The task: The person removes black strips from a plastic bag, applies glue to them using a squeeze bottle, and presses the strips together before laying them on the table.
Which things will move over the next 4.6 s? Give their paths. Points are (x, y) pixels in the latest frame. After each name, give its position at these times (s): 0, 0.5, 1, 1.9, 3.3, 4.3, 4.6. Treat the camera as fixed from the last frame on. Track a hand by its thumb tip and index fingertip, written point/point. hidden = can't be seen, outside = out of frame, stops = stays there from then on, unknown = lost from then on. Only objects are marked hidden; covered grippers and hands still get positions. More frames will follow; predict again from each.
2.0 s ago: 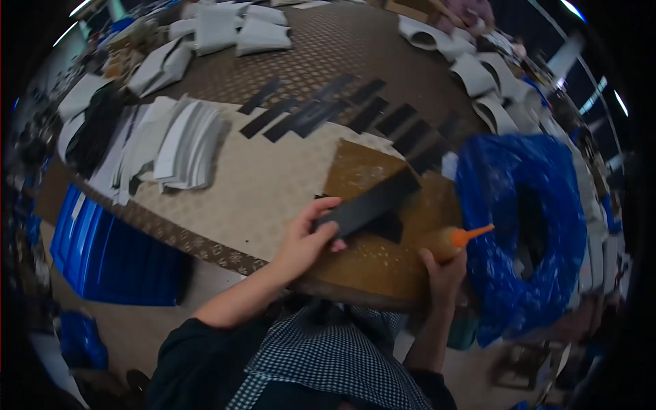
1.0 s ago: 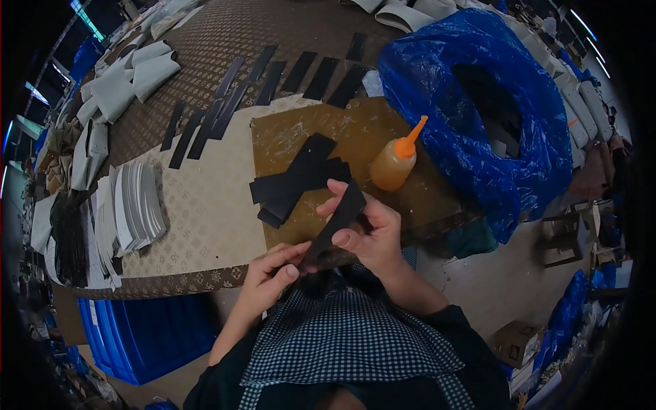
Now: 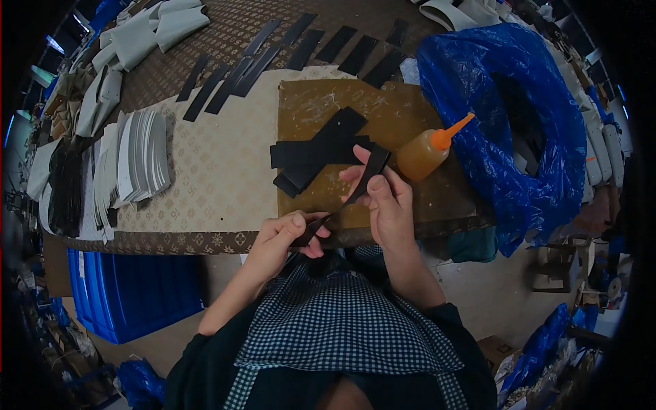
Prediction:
glue squeeze bottle with orange nozzle: (423, 154) (423, 154) (423, 154) (423, 154) (427, 151) (427, 149) (443, 150)
black strip: (351, 199) (338, 203) (325, 201) (248, 227) (293, 156) (311, 155) (310, 158)
black strip: hidden hidden (343, 207) (323, 162) (321, 174) stops
left hand: (301, 214)/(323, 219) (334, 194)/(352, 158) (304, 198)/(302, 189) (214, 189)/(216, 175) (256, 202)/(259, 203) (261, 200)/(264, 198) (261, 202)/(266, 187)
right hand: (370, 177)/(358, 152) (331, 211)/(338, 162) (347, 205)/(337, 167) (339, 152)/(353, 120) (406, 169)/(433, 144) (425, 161)/(454, 147) (463, 170)/(468, 146)

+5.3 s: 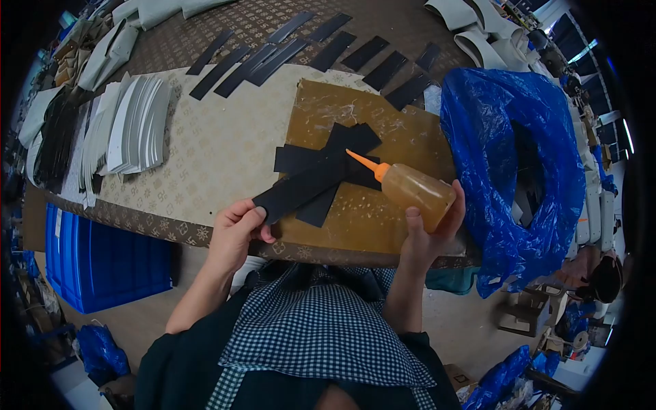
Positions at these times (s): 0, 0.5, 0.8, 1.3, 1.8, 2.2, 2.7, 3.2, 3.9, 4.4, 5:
glue squeeze bottle with orange nozzle: (415, 192) (408, 196) (375, 216) (409, 218) (405, 215) (359, 246) (432, 220) (394, 224) (484, 213) (493, 205) (487, 224)
black strip: (310, 179) (312, 177) (314, 175) (316, 171) (316, 171) (316, 170) (320, 157) (323, 158) (367, 76) (406, 38) (410, 36)
left hand: (260, 209)/(271, 210) (260, 210)/(270, 212) (261, 211)/(271, 215) (260, 208)/(266, 207) (260, 206)/(268, 204) (259, 205)/(267, 201) (276, 183)/(279, 184) (276, 188)/(283, 186) (354, 86)/(353, 86) (409, 42)/(407, 42) (333, 180)/(322, 141)
right hand: (410, 208)/(456, 185) (407, 208)/(451, 189) (381, 229)/(423, 200) (417, 232)/(451, 209) (410, 227)/(443, 207) (372, 258)/(395, 218) (434, 235)/(458, 208) (396, 239)/(422, 205) (483, 237)/(486, 212) (490, 235)/(483, 214) (480, 231)/(486, 212)

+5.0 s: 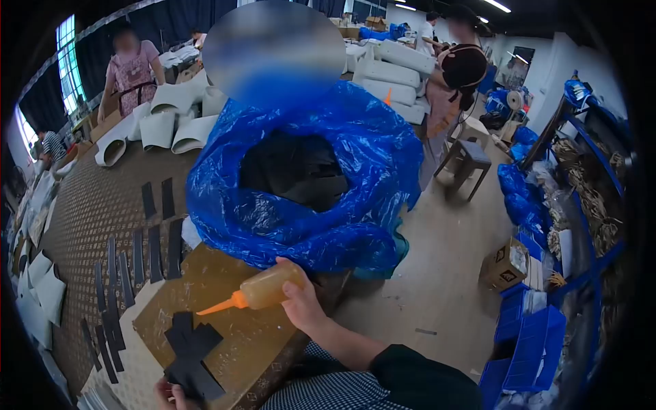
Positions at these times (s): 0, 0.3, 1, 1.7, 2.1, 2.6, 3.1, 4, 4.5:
glue squeeze bottle with orange nozzle: (269, 288) (264, 286) (270, 287) (273, 286) (274, 285) (272, 286) (257, 300) (229, 354) (234, 324)
black strip: hidden hidden hidden hidden hidden (192, 350) (187, 363) (190, 368) (188, 369)
stack of black strips: (192, 355) (193, 345) (196, 340) (200, 332) (206, 324) (204, 345) stops
left hand: (187, 373)/(162, 360) (218, 383)/(174, 369) (200, 374)/(171, 364) (205, 367)/(183, 357) (213, 357)/(191, 345) (198, 383)/(188, 384) (184, 389)/(193, 394) (200, 403)/(205, 404) (199, 403)/(203, 404)
right hand: (285, 285)/(280, 260) (277, 284)/(278, 262) (283, 285)/(280, 261) (291, 284)/(282, 259) (292, 285)/(284, 260) (289, 287)/(280, 260) (269, 304)/(271, 270) (237, 361)/(234, 323) (238, 332)/(247, 294)

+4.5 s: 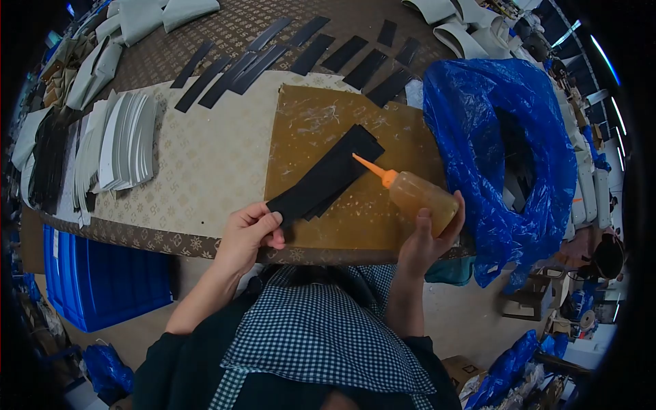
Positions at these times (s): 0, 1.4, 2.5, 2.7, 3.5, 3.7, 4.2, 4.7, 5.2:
glue squeeze bottle with orange nozzle: (421, 199) (413, 215) (426, 208) (429, 210) (429, 208) (434, 209) (434, 214) (435, 214) (429, 211)
black strip: (318, 178) (318, 177) (198, 91) (186, 53) (250, 31) stops
black strip: hidden hidden hidden hidden hidden hidden (337, 170) (327, 168) (322, 184)
left hand: (276, 214)/(280, 219) (271, 214)/(275, 220) (176, 125)/(179, 134) (175, 77)/(177, 80) (228, 48)/(231, 48) (261, 127)/(261, 126) (310, 199)/(305, 197) (282, 188)/(279, 188) (272, 209)/(276, 213)
right hand: (424, 209)/(458, 195) (422, 223)/(448, 206) (452, 223)/(455, 197) (450, 223)/(456, 197) (447, 221)/(456, 197) (448, 220)/(459, 201) (444, 223)/(458, 204) (446, 225)/(461, 204) (439, 225)/(458, 203)

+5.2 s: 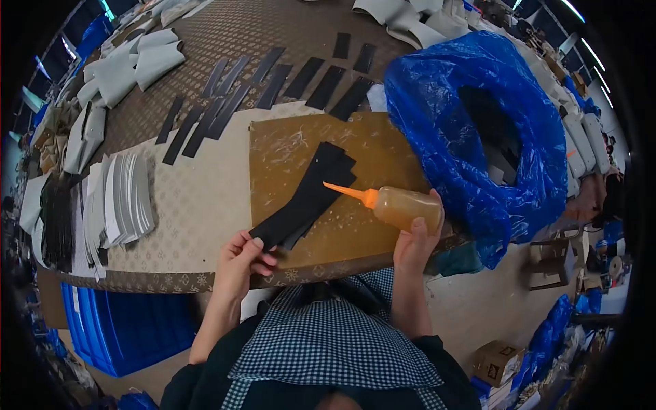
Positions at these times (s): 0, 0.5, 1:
glue squeeze bottle with orange nozzle: (406, 208) (394, 209) (338, 243)
right hand: (417, 219)/(435, 193) (394, 218)/(431, 197) (349, 253)/(369, 215)

